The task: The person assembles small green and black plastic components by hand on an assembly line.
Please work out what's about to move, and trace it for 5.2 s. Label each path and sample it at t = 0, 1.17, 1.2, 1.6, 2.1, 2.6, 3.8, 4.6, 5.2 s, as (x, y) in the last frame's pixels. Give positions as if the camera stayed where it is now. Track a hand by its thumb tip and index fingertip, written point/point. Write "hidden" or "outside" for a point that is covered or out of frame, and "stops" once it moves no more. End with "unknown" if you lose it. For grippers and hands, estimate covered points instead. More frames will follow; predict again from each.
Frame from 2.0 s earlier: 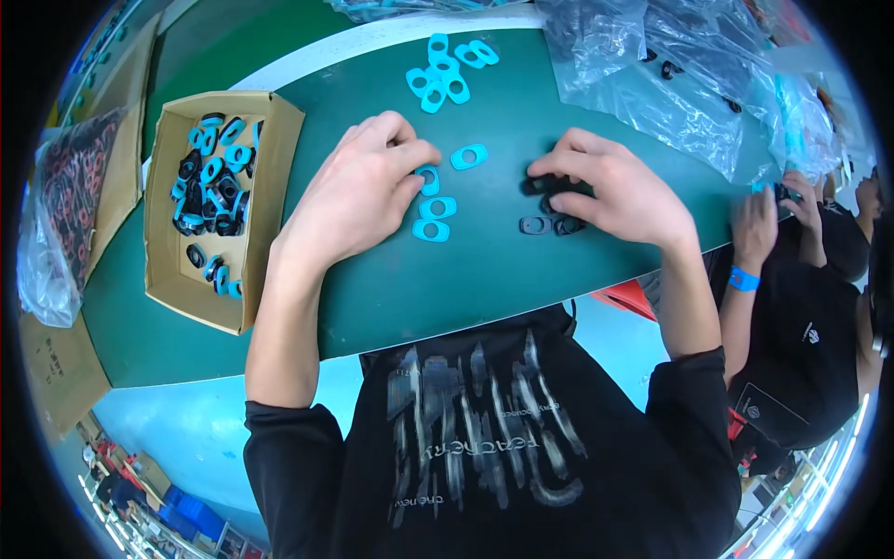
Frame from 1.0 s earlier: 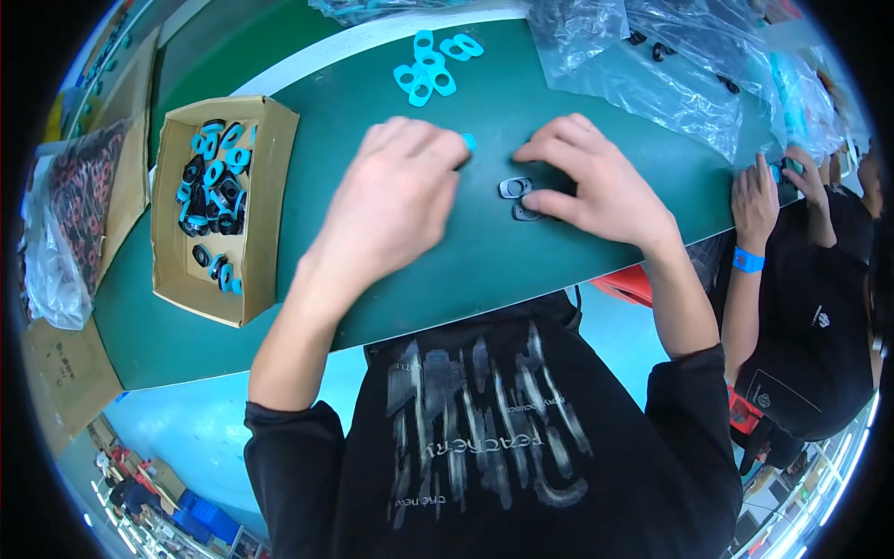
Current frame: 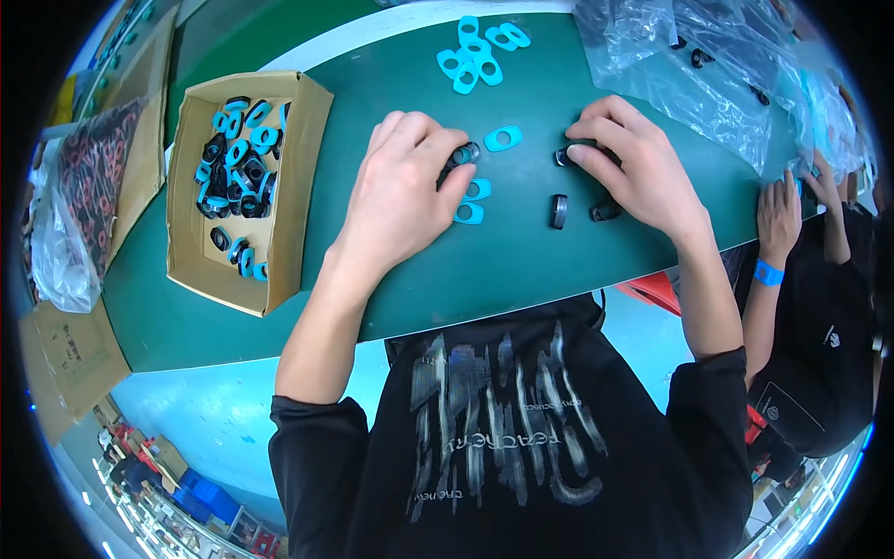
black oval plastic housing: (462, 154) (457, 155) (456, 156) (460, 155) (433, 135) stops
black oval plastic housing: (567, 157) (504, 140) stops
black oval plastic housing: (559, 211) (559, 211) (559, 211) (559, 211) (552, 215) (534, 186) (474, 192) (460, 190) (452, 174)
black oval plastic housing: (605, 211) (605, 211) (605, 211) (605, 211) hidden hidden (604, 212) (542, 225) (541, 219)
left hand: (462, 170)/(461, 145) (456, 173)/(453, 148) (455, 173)/(452, 148) (460, 171)/(457, 144) (454, 179)/(452, 147) (476, 209)/(481, 184) (470, 207)/(478, 181) (457, 205)/(452, 182) (452, 187)/(449, 163)
right hand: (582, 156)/(577, 134) (528, 149)/(508, 124) (528, 149)/(508, 124) (530, 151)/(511, 126) (563, 223)/(548, 193) (550, 203)/(539, 171) (614, 223)/(611, 193) (549, 255)/(538, 206) (547, 235)/(541, 200)

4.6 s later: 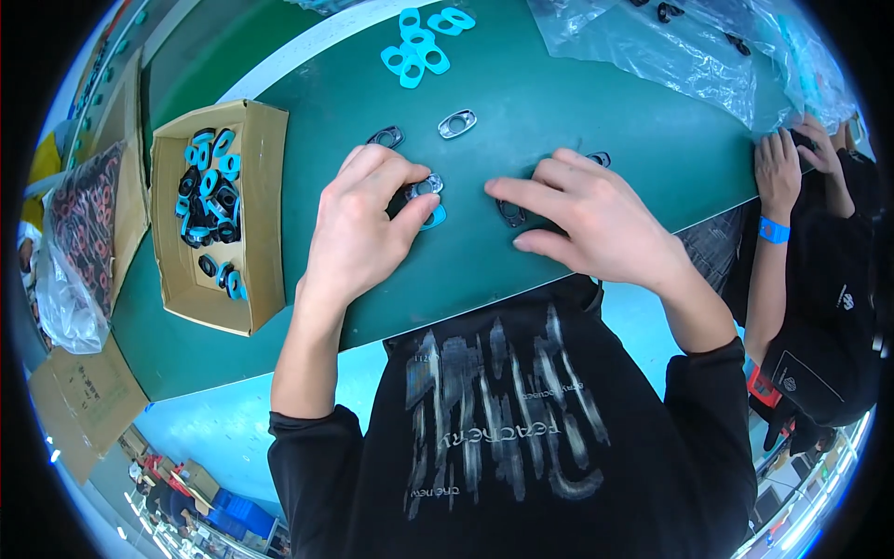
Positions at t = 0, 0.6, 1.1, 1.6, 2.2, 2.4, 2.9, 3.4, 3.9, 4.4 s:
black oval plastic housing: (425, 186) (414, 171) (419, 168) (422, 167) (422, 167) (426, 167) hidden hidden hidden hidden
black oval plastic housing: (511, 211) (510, 205) (507, 198) (426, 220) (424, 218) (429, 215) hidden hidden hidden hidden
black oval plastic housing: (598, 161) (598, 161) (598, 161) (598, 161) (598, 161) (598, 161) (567, 145) (549, 135) (533, 126) (472, 141)
left hand: (426, 201)/(418, 178) (418, 184)/(410, 159) (420, 182)/(411, 158) (394, 164)/(381, 142) (358, 146)/(339, 118) (451, 208)/(424, 114) (472, 149)/(458, 135) (217, 182)/(205, 194) (440, 155)/(422, 116) (432, 193)/(424, 166)
right hand: (530, 240)/(509, 191) (524, 219)/(512, 184) (523, 214)/(508, 187) (453, 229)/(434, 206) (452, 226)/(435, 205) (465, 237)/(446, 193) (554, 145)/(557, 126) (464, 105)/(475, 91) (519, 135)/(526, 114) (485, 156)/(464, 133)

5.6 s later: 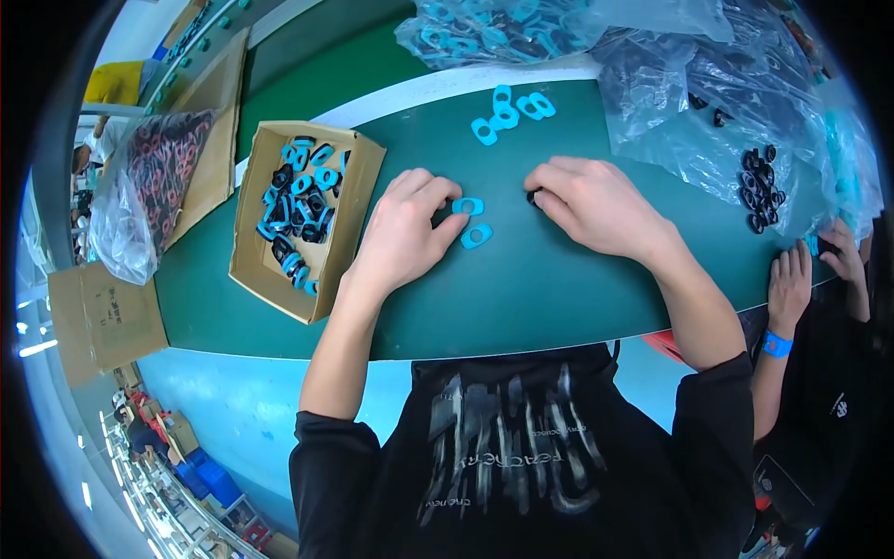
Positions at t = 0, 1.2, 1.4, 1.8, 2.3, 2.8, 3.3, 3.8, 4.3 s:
black oval plastic housing: (534, 197) (542, 190) (514, 196) (480, 203) (484, 201) (479, 205) hidden hidden hidden
teal oval plastic plate: (483, 131) (483, 131) (483, 131) (483, 131) (483, 131) (475, 132) (475, 214) stops
handful of black plastic housings: hidden hidden hidden hidden hidden hidden hidden (671, 110) (622, 201)
left hand: (459, 217)/(455, 199) (457, 217)/(463, 210) (465, 209)/(468, 199) (463, 212)/(461, 185) (480, 216)/(480, 192) (479, 214)/(476, 195) (306, 191)/(296, 172) (478, 229)/(486, 206) (472, 261)/(476, 248)
right hand: (540, 203)/(531, 185) (555, 202)/(544, 178) (525, 210)/(516, 185) (493, 214)/(485, 192) (504, 202)/(494, 175) (486, 153)/(478, 116) (623, 202)/(630, 156) (649, 105)/(673, 76) (606, 223)/(616, 175)

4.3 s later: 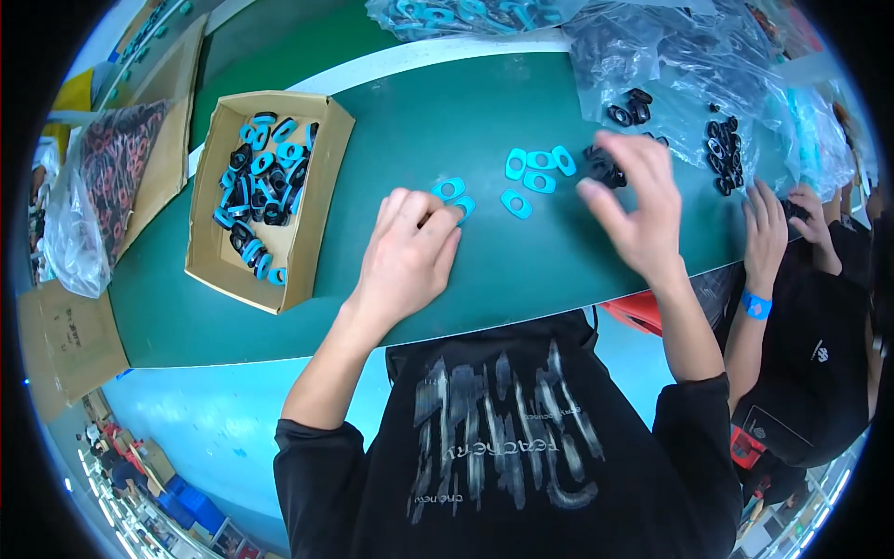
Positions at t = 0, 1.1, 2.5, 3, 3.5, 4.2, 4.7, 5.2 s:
teal oval plastic plate: (461, 207) (461, 207) (461, 207) (461, 207) (463, 226) (465, 228) (467, 229) (453, 222)
black oval plastic housing: hidden (495, 264) (448, 187) stops
black oval plastic housing: hidden hidden (551, 251) (531, 245) (469, 222) (479, 226) stops
handful of black plastic housings: (603, 165) (620, 159) (636, 159) stops
left hand: (450, 234)/(455, 219) (489, 275)/(491, 253) (445, 201)/(445, 175) (445, 207)/(443, 182) (422, 191)/(418, 164) (432, 195)/(425, 173) stops
right hand: (586, 188)/(596, 141) (610, 189)/(609, 162) (572, 261)/(559, 238) (542, 262)/(533, 235) (486, 225)/(465, 206) (500, 233)/(483, 213) (497, 240)/(485, 217) (492, 243)/(480, 221)

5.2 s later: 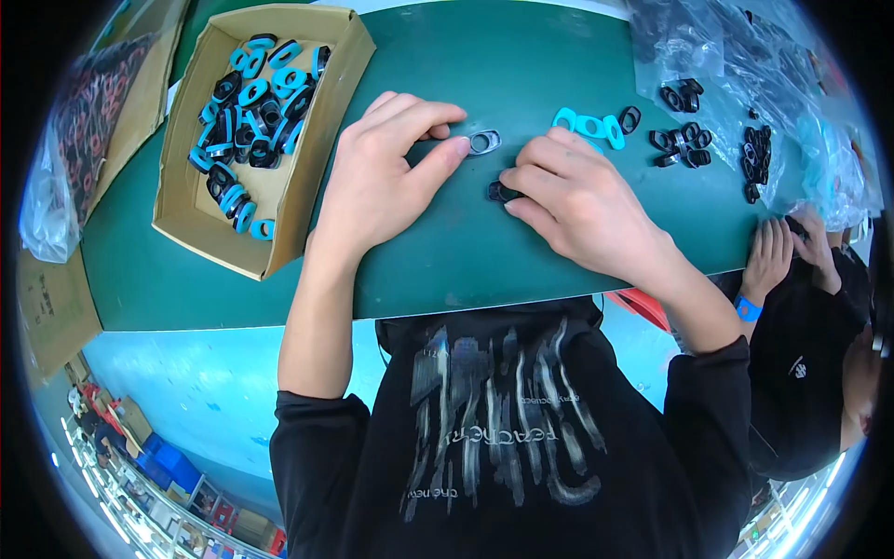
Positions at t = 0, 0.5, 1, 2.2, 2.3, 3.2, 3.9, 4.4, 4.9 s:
teal oval plastic plate: (485, 178) (466, 168) (446, 158) (451, 159) (451, 158) (443, 160) stops
teal oval plastic plate: (552, 169) (552, 169) (552, 169) (552, 169) (552, 169) (552, 169) (541, 198) hidden hidden
teal oval plastic plate: (564, 120) (564, 120) (564, 120) (564, 120) (564, 120) (564, 120) (564, 120) (564, 127) (557, 152)
black oval plastic housing: (481, 143) (478, 142) (433, 124) (436, 132) stops
black oval plastic housing: (630, 119) (630, 119) (639, 118) (590, 227) (583, 224) (569, 216) (543, 196) hidden hidden
black oval plastic housing: hidden hidden hidden hidden hidden hidden hidden (657, 163) (619, 199)
left hand: (457, 148)/(454, 119) (458, 167)/(463, 124) (446, 174)/(459, 136) (432, 171)/(436, 158) (432, 171)/(435, 159) (442, 170)/(447, 137) (446, 178)/(453, 138) (546, 146)/(551, 115) (537, 187)/(542, 180)
right hand: (519, 208)/(512, 181) (510, 213)/(511, 182) (648, 131)/(651, 110) (591, 246)/(594, 221) (588, 245)/(592, 220) (575, 233)/(572, 202) (544, 212)/(542, 181) (660, 180)/(667, 159) (615, 219)/(625, 192)

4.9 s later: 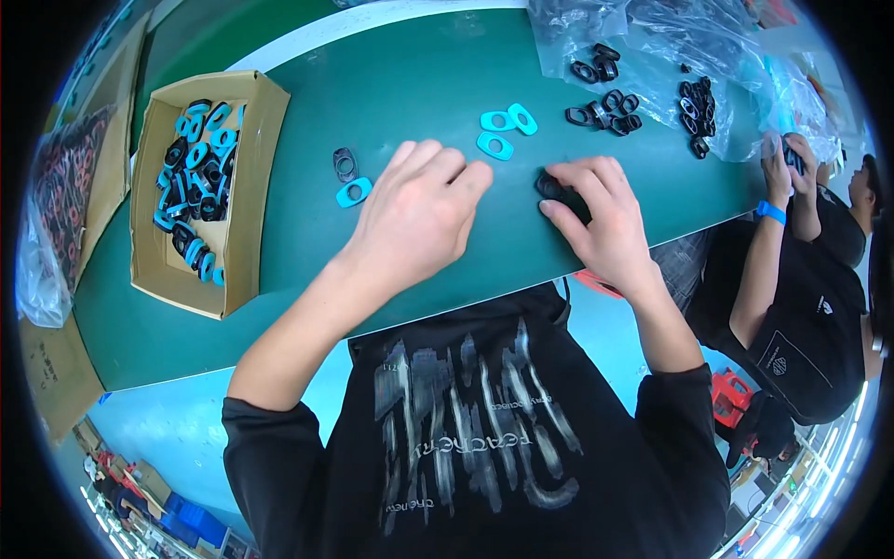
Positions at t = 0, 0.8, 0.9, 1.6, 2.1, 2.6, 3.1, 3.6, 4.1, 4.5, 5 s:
teal oval plastic plate: (470, 154) (467, 194) (467, 195) (464, 205) (453, 210) (460, 210) (387, 192) hidden hidden hidden hidden
teal oval plastic plate: (522, 119) (522, 119) (522, 119) (522, 119) (522, 119) (522, 119) (522, 119) (524, 120) (479, 194) (471, 196) (461, 198)
black oval plastic housing: (550, 186) (519, 216) (519, 221) (494, 213) (454, 207) (461, 208) (386, 191) hidden hidden hidden hidden
black oval plastic housing: (578, 116) (578, 116) (578, 116) (578, 116) (578, 116) (578, 116) (584, 115) (543, 132) (511, 192) (544, 182) (515, 202)
left hand: (461, 192)/(463, 184) (465, 215)/(455, 188) (464, 210)/(460, 190) (447, 225)/(469, 187) (435, 226)/(438, 198) (440, 227)/(451, 193) (376, 207)/(377, 176) (224, 163)/(204, 150) (395, 183)/(361, 142) (472, 204)/(478, 187) (466, 231)/(467, 185)
right hand: (552, 206)/(555, 178) (530, 227)/(518, 199) (530, 234)/(519, 205) (502, 229)/(495, 197) (467, 224)/(466, 193) (463, 225)/(472, 197) (586, 129)/(600, 118) (524, 128)/(528, 105) (498, 206)/(494, 176) (550, 198)/(545, 171) (513, 221)/(511, 190)

